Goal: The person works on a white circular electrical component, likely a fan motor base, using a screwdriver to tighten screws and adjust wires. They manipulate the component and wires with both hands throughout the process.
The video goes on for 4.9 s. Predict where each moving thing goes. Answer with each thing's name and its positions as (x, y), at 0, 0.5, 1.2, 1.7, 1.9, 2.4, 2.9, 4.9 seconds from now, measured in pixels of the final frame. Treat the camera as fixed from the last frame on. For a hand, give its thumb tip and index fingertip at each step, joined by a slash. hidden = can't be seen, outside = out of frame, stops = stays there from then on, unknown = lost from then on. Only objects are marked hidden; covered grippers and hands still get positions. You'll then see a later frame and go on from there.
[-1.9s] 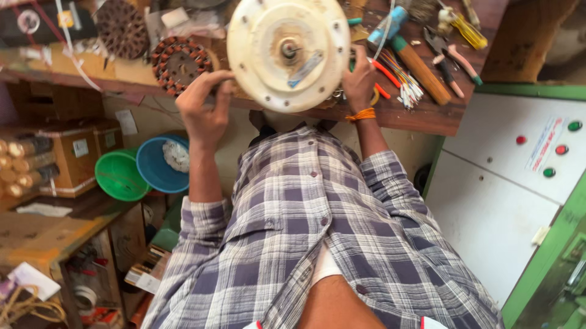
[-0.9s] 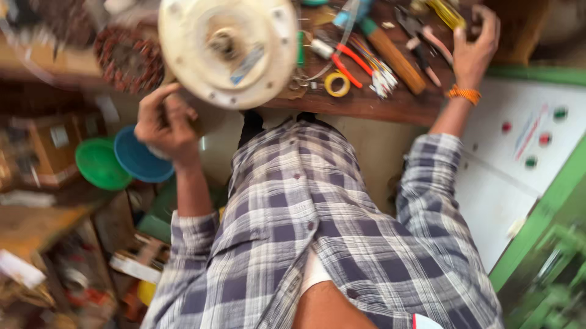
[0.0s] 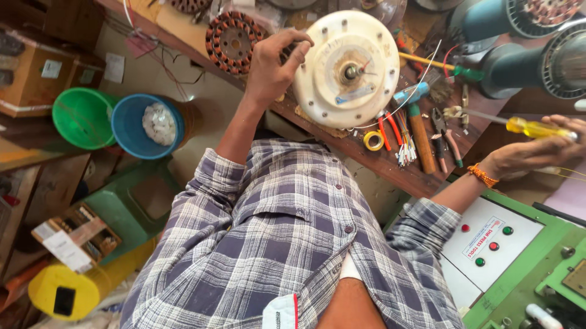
yellow-handled screwdriver: (515, 125) (530, 112) (514, 63) (484, 8) outside outside outside outside
left hand: (308, 44)/(307, 41) (370, 36)/(378, 21) (377, 44)/(385, 34) (377, 34)/(380, 23) (362, 62)/(374, 45) (371, 100)/(372, 73) (353, 96)/(357, 79) (426, 17)/(419, 4)
right hand: (574, 135)/outside outside outside (579, 80)/(574, 39) (564, 54)/(544, 31) outside (521, 21)/(485, 36) outside

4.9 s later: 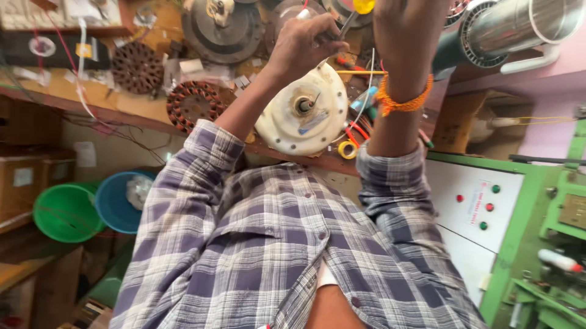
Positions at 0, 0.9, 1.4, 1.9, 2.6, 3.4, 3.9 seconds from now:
yellow-handled screwdriver: (360, 9) hidden hidden (438, 149) (410, 168) (381, 164) (387, 166)
left hand: (345, 45)/(336, 36) (327, 56)/(328, 48) (289, 133)/(288, 123) (311, 145)/(319, 131) (313, 149)/(320, 139) (310, 147)/(306, 122) unknown

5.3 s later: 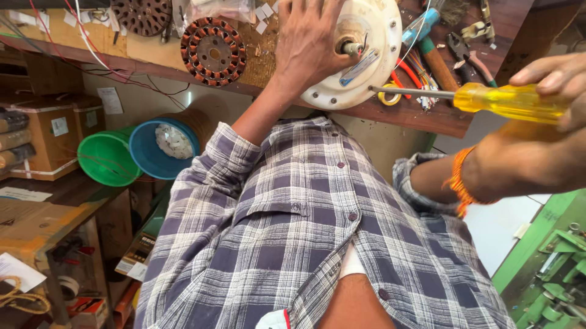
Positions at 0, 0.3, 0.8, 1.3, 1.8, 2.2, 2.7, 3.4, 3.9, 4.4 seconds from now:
white circular fan motor housing: (341, 49) (341, 47) (346, 35) (356, 37) (368, 32) (364, 36) (364, 27) (359, 39) (353, 39) (350, 38)
yellow-handled screwdriver: (462, 97) (443, 93) (457, 69) (455, 58) (468, 2) (429, 39) (372, 41) (341, 33) (323, 55) (334, 60)
left hand: (355, 53)/outside (352, 61)/(334, 10) (403, 88)/(407, 72) (302, 63)/(301, 37) (319, 54)/(319, 36) (318, 55)/(319, 38) (329, 58)/(308, 26) (322, 61)/(319, 25) (336, 36)/(328, 21) (341, 43)/(334, 26)
right hand: outside/(526, 136) (556, 116)/(510, 119) (557, 85)/(524, 97) (570, 69)/(540, 78) outside (562, 24)/(529, 24) outside (426, 10)/outside (442, 37)/outside (412, 82)/(397, 36)

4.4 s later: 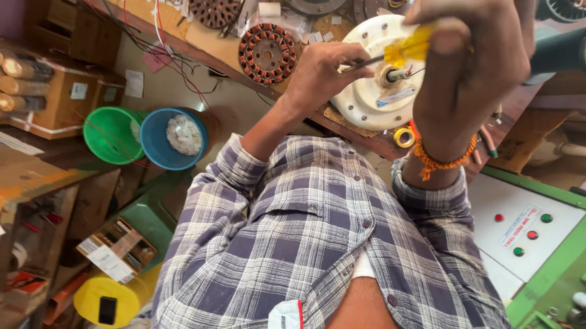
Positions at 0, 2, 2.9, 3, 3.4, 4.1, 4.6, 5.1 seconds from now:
white circular fan motor housing: (382, 73) (365, 78) (350, 72) (356, 73) (372, 69) (391, 70) (391, 70) (383, 66)
yellow-handled screwdriver: (393, 55) (559, 161) (441, 70) (452, 64) (497, 76) stops
left hand: (374, 73)/(372, 58) (316, 87)/(326, 67) (302, 73)/(308, 63) (308, 73)/(313, 65) (326, 75)/(318, 50) (353, 75)/(349, 56) (352, 73)/(350, 58) (348, 63)/(343, 46)
right hand: (461, 85)/(446, 55) (564, 193)/(579, 196) (458, 77)/(458, 75) (457, 65)/(455, 64) (403, 33)/(417, 31) (431, 36)/(435, 29) (428, 34)/(438, 31) (418, 28)/(420, 18)

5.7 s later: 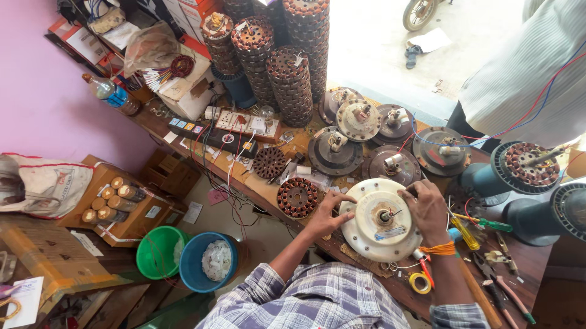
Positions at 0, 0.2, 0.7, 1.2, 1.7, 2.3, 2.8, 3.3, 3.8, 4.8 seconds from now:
left hand: (351, 215)/(352, 204) (349, 212)/(354, 207) (352, 213)/(358, 205) (356, 211)/(350, 202) (353, 215)/(354, 205) (357, 213)/(351, 205) (353, 214)/(353, 203) (352, 214)/(351, 206) (331, 194)/(335, 186) (303, 212)/(311, 207)
right hand: (400, 192)/(408, 191) (403, 197)/(402, 189) (404, 193)/(406, 189) (405, 196)/(401, 183) (406, 199)/(404, 190) (405, 197)/(400, 188) (405, 194)/(404, 186) (404, 197)/(403, 188) (405, 195)/(411, 187) (414, 207)/(413, 201)

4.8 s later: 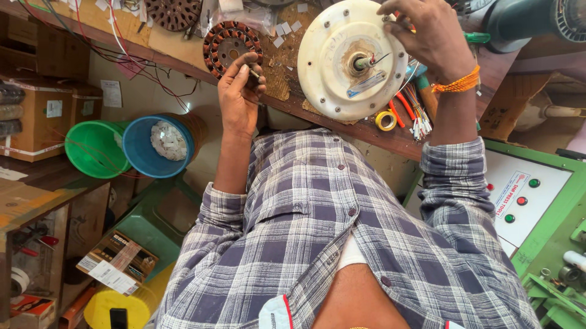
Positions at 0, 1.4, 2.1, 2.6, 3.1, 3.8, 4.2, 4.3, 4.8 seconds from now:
white circular fan motor housing: (353, 60) (332, 66) (329, 67) (323, 65) (324, 66) (329, 63) stops
thin white wire: (409, 78) (409, 78) (409, 78) (409, 78) (421, 99) (423, 92) (419, 94) stops
left hand: (244, 66)/(253, 55) (350, 112)/(355, 99) (355, 115)/(352, 100) (348, 111)/(343, 96) (348, 113)/(345, 95) (350, 114)/(352, 95) (353, 111)/(353, 96) (354, 113)/(353, 96) (352, 108)/(351, 97)

